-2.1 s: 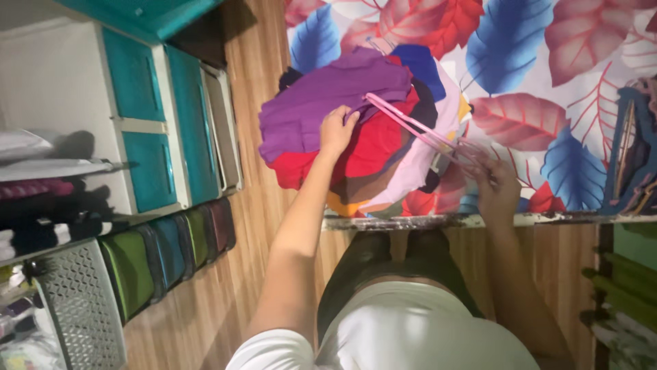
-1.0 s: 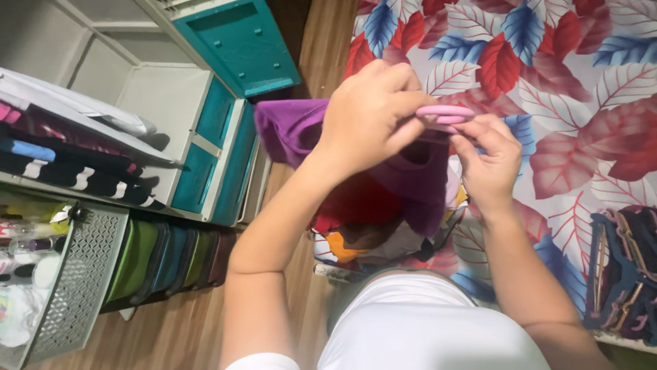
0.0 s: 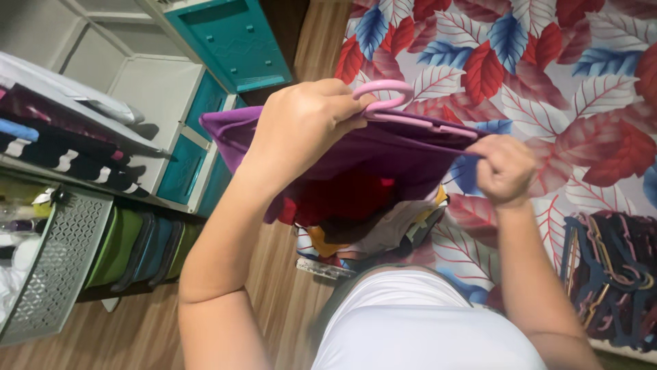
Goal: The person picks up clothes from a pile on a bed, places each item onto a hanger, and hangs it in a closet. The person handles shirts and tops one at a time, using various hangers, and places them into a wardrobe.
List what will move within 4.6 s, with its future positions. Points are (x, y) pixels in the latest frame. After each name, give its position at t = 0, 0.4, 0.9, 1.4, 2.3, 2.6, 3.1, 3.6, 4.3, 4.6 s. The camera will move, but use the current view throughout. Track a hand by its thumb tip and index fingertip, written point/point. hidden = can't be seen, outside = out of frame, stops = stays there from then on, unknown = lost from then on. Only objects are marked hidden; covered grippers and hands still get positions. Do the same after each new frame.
purple shirt: (354, 154) (372, 173) (390, 163) (404, 205) (168, 282) (121, 271) (52, 216) outside outside outside
pink hanger: (385, 115) (403, 114) (474, 65) (407, 112) (96, 245) (36, 225) (32, 118) outside outside outside
left hand: (364, 123)/(362, 110) (392, 128)/(394, 106) (301, 118)/(291, 87) (315, 163)/(304, 135) (50, 284)/(40, 266) outside (3, 284)/outside outside outside outside
right hand: (484, 155)/(474, 151) (451, 151)/(459, 145) (517, 86)/(520, 70) (460, 108)/(463, 102) (239, 188)/(233, 195) (190, 186)/(184, 190) (149, 160)/(144, 167) (62, 95)/(66, 101) outside outside

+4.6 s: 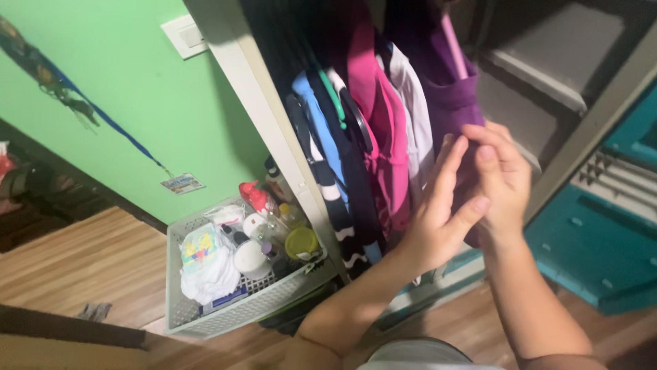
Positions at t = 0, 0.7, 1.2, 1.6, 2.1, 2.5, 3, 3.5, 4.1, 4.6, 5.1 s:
purple shirt: (447, 103) (414, 51) (414, 59) (405, 132) stops
left hand: (483, 204)/(457, 148) (460, 151)/(423, 108) (458, 159)/(423, 112) (522, 225)/(490, 162) (579, 311)/(602, 299) outside outside outside outside outside outside
right hand: (483, 148)/(468, 135) (427, 52)/(414, 41) (422, 58)/(414, 37) (506, 118)/(497, 98) (588, 268)/(581, 256) outside outside outside outside outside outside

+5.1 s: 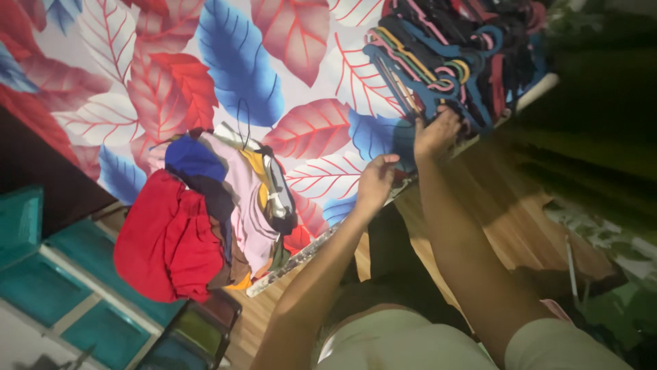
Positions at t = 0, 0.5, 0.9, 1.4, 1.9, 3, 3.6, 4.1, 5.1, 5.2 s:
red shirt: (167, 238) (167, 238) (167, 238) (167, 238) (189, 238) (130, 334) outside outside (180, 345) (182, 340)
blue hanger: (416, 90) (416, 87) (362, 101) (281, 181) (280, 208) (241, 244) (210, 223) (62, 257) (183, 255) (194, 251)
left hand: (390, 167)/(395, 158) (389, 163)/(394, 154) (348, 185)/(348, 176) (243, 236)/(238, 231) (226, 195)/(218, 187) (78, 330)/(78, 333) outside outside outside outside
right hand: (417, 119)/(440, 107) (422, 118)/(433, 112) (381, 136)/(387, 126) (297, 213)/(301, 211) (287, 242)/(288, 236) (241, 285)/(239, 278) (221, 316)/(213, 309) outside (155, 331)/(131, 313) (148, 312)/(136, 303)

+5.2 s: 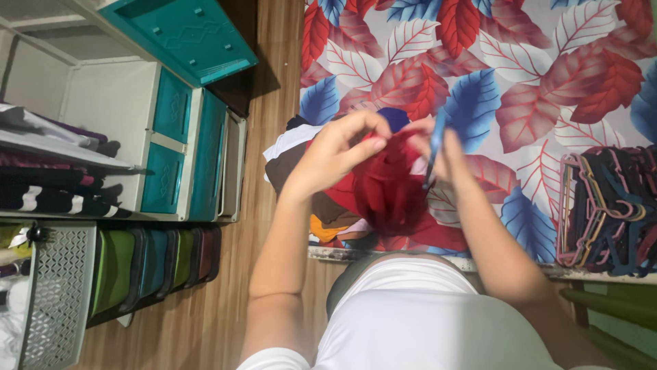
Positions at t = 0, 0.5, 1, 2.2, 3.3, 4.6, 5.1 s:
red shirt: (388, 180) (386, 170) (386, 175) (355, 186) (274, 201) (71, 260) outside
blue hanger: (436, 144) (454, 141) (492, 149) (347, 150) (289, 123) (50, 184) outside
left hand: (379, 147)/(383, 142) (362, 162)/(377, 132) (364, 154)/(389, 124) (318, 165)/(319, 151) (173, 217)/(175, 204) (36, 193)/outside outside
right hand: (409, 140)/(405, 129) (461, 142)/(469, 127) (516, 161)/(525, 152) (461, 147)/(444, 146) (355, 117)/(341, 106) (173, 223)/(140, 197) (60, 158)/(29, 143)

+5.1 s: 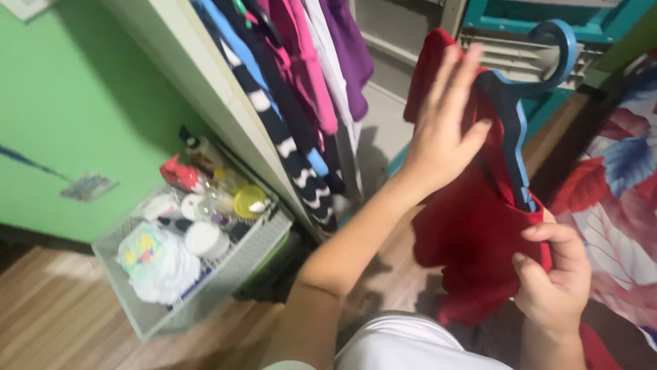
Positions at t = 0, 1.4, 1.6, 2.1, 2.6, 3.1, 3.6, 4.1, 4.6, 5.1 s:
red shirt: (477, 216) (330, 26) (329, 25) (337, 20) (354, 96) stops
blue hanger: (508, 108) outside outside outside hidden hidden hidden hidden hidden hidden
left hand: (484, 122)/(470, 58) (351, 75)/(319, 60) (353, 76)/(322, 61) (360, 74)/(331, 59) (412, 106)/(417, 93) (505, 189)/(515, 208) outside outside outside outside
right hand: (518, 260)/(530, 240) outside outside outside (433, 90)/(434, 75) (540, 206)/(539, 197) outside outside outside outside

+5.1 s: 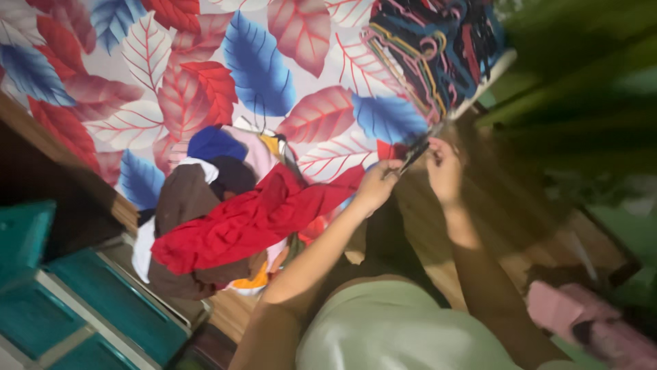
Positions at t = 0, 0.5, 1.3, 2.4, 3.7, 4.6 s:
red top: (251, 221) (251, 221) (251, 221) (245, 232) (249, 211) (226, 240)
thin pink hanger: (402, 70) (402, 70) (401, 54) (223, 214) (218, 285) (237, 193)
left hand: (398, 171)/(401, 162) (406, 115)/(406, 112) (407, 117)/(406, 110) (229, 267)/(219, 262) (206, 237)/(203, 236) (148, 291)/(119, 265)
right hand: (429, 152)/(432, 140) (420, 94)/(425, 80) (421, 82)/(425, 80) (260, 216)/(261, 214) (233, 263)/(226, 258) (271, 176)/(265, 169)

